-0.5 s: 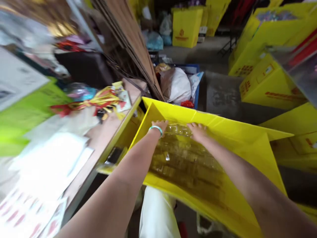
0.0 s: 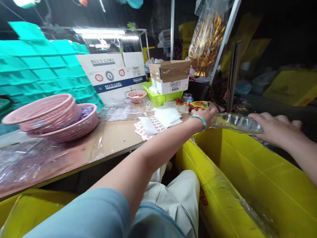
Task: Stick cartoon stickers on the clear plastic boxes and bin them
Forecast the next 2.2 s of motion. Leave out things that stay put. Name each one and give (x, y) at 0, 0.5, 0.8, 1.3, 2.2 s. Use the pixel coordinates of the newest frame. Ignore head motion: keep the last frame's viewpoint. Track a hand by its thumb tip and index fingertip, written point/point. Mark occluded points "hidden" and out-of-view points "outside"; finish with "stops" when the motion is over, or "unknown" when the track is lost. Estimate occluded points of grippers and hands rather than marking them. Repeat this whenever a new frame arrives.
row of clear plastic boxes: (236, 122) (118, 122) (107, 118) (106, 113) (104, 114)
left hand: (207, 129)/(215, 113) (105, 137)/(110, 119) (96, 130)/(101, 117) (103, 122)/(104, 111) (112, 123)/(117, 126)
right hand: (243, 128)/(247, 118) (142, 124)/(133, 115) (126, 122)/(118, 114) (123, 116)/(119, 109) (136, 128)/(135, 126)

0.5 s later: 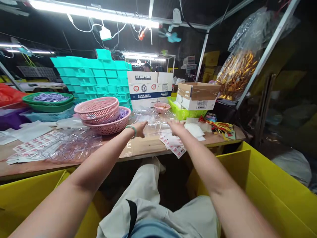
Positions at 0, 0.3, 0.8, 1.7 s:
row of clear plastic boxes: (157, 128) (143, 123) (140, 119) (142, 119)
left hand: (144, 138)/(149, 124) (132, 131)/(137, 121) (136, 126)/(138, 117) (148, 128)/(150, 131)
right hand: (175, 134)/(167, 124) (157, 129)/(151, 121) (153, 124)/(150, 117) (164, 137)/(162, 135)

